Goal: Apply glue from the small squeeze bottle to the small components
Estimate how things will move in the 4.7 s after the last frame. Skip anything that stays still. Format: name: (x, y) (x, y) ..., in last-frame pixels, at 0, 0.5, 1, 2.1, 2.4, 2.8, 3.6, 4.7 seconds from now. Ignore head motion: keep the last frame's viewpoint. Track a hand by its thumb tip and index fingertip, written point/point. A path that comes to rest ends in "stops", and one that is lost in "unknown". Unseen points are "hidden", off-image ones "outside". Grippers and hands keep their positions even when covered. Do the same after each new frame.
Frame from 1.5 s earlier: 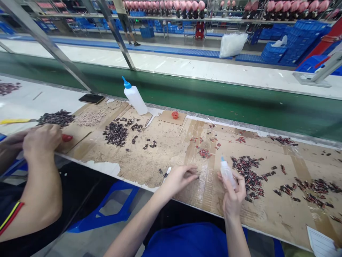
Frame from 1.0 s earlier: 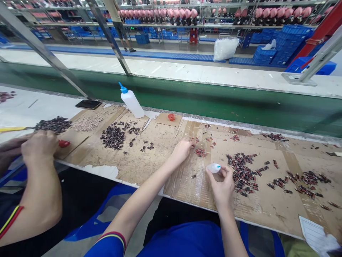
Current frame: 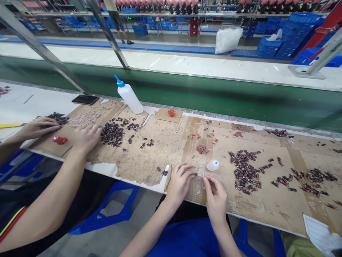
small glue squeeze bottle: (213, 166) (213, 166) (213, 166) (211, 166) (220, 170) (228, 172) (210, 173) (213, 173)
small black component: (159, 169) (159, 169) (159, 169) (159, 167) (169, 164) (191, 172) stops
left hand: (192, 174)/(196, 173) (196, 181)/(200, 180) (196, 182)/(200, 182) (158, 167)/(160, 168) (167, 165)/(173, 161) (189, 171)/(193, 173) (186, 174)/(189, 172) (188, 174)/(189, 172)
right hand: (205, 180)/(203, 178) (202, 181)/(199, 179) (200, 184)/(197, 181) (206, 168)/(212, 161) (215, 172)/(215, 168) (224, 170)/(225, 171) (206, 169)/(206, 176) (210, 169)/(210, 173)

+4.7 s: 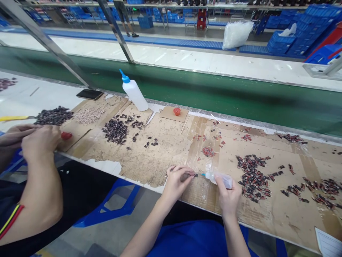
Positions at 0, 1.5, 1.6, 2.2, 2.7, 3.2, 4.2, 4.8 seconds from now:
small glue squeeze bottle: (220, 179) (227, 175) (227, 175) (227, 175) (227, 175) (227, 175) (225, 173) (236, 183)
small black component: (196, 175) (199, 176) (202, 178) (205, 184) (206, 186) (207, 185) hidden hidden
small black component: (170, 176) (170, 176) (170, 176) (170, 176) (170, 176) (170, 176) (168, 172) (198, 177)
tiny red piece: hidden (204, 175) (203, 176) (205, 181) (206, 183) (207, 183) hidden hidden
left hand: (192, 177)/(194, 175) (195, 175)/(199, 176) (196, 176)/(200, 178) (201, 184)/(204, 184) (201, 185)/(206, 186) (201, 186)/(206, 185) (163, 172)/(168, 174) (194, 178)/(199, 176)
right hand: (216, 175)/(216, 178) (206, 178)/(203, 178) (205, 179)/(202, 178) (205, 185)/(205, 186) (206, 187)/(203, 185) (207, 189)/(203, 184) (218, 175)/(222, 167) (231, 180)/(231, 178)

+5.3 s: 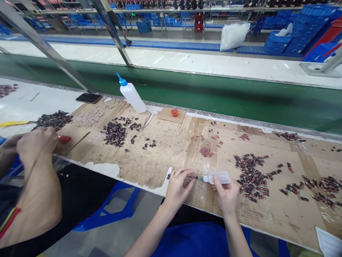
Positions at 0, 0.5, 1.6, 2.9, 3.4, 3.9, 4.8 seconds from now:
small glue squeeze bottle: (217, 178) (216, 177) (231, 175) (218, 175) stops
small black component: (196, 177) (196, 177) (196, 177) (195, 177) hidden hidden (198, 186)
tiny red piece: hidden hidden hidden hidden (209, 183) (209, 185) (200, 187)
left hand: (192, 179)/(195, 175) (192, 179)/(194, 175) (192, 180)/(195, 175) (208, 156)/(213, 157) (206, 179)/(207, 180) (198, 186)/(199, 181) (195, 189)/(197, 188)
right hand: (213, 175)/(213, 180) (213, 173)/(212, 180) (224, 176)/(228, 173) (240, 191)/(247, 186) (210, 198)/(214, 189) (210, 190)/(208, 188) (201, 190)/(199, 189)

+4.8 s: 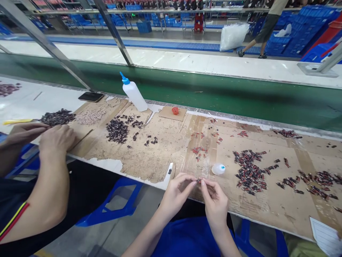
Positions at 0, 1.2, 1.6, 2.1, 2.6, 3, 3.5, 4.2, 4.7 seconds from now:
small glue squeeze bottle: (218, 169) (218, 169) (218, 169) (218, 169) (216, 170) (227, 174) (240, 177) (219, 175) (219, 175)
small black component: (199, 181) (201, 185) (204, 188) (245, 181) hidden hidden hidden hidden hidden
small black component: (170, 171) (170, 171) (170, 171) (170, 171) (170, 171) (170, 168) (201, 176) (199, 174) (198, 174)
tiny red piece: (200, 180) (202, 185) (205, 187) (247, 180) hidden hidden hidden hidden hidden
left hand: (196, 182)/(198, 181) (198, 187)/(199, 188) (201, 191)/(203, 191) (195, 159)/(199, 160) (176, 145)/(179, 144) (171, 169)/(171, 169) (197, 174)/(198, 176) stops
right hand: (202, 183)/(199, 182) (203, 188)/(201, 187) (205, 190)/(205, 192) (245, 183)/(248, 181) (210, 174)/(215, 164) (223, 175)/(221, 172) (240, 173)/(234, 173) (215, 171)/(215, 179) (216, 171)/(213, 176)

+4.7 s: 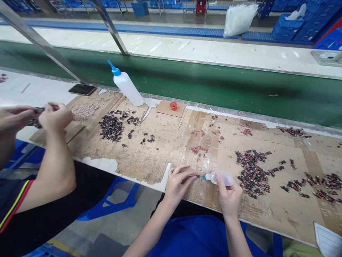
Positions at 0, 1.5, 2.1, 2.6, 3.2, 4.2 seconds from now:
small glue squeeze bottle: (220, 178) (227, 171) (216, 165) stops
small black component: (198, 176) (197, 177) (198, 176) (200, 176) (200, 183) (201, 185)
left hand: (194, 176)/(196, 175) (197, 162)/(198, 161) (196, 177)/(198, 180) (194, 177)/(198, 178) (197, 185)/(199, 185) (199, 188)/(202, 188)
right hand: (216, 174)/(214, 178) (221, 173)/(228, 163) (203, 188)/(209, 180) (205, 182)/(202, 179) (202, 185)/(199, 184) (203, 191)/(200, 183)

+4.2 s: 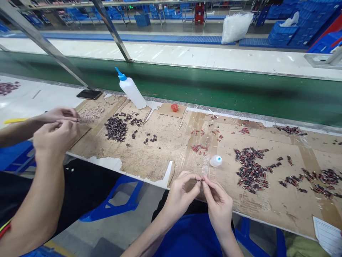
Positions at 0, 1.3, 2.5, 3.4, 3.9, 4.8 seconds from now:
small glue squeeze bottle: (215, 161) (215, 161) (215, 161) (216, 163) (236, 171) (224, 172)
handful of black components: (115, 129) (115, 129) (120, 127) (188, 161) (182, 154) (182, 154)
left hand: (200, 182)/(203, 182) (163, 140)/(165, 143) (124, 121)/(125, 125) (194, 168)/(195, 157) (204, 173)/(203, 169) (200, 169)/(202, 170)
right hand: (203, 184)/(201, 178) (250, 172)/(253, 170) unknown

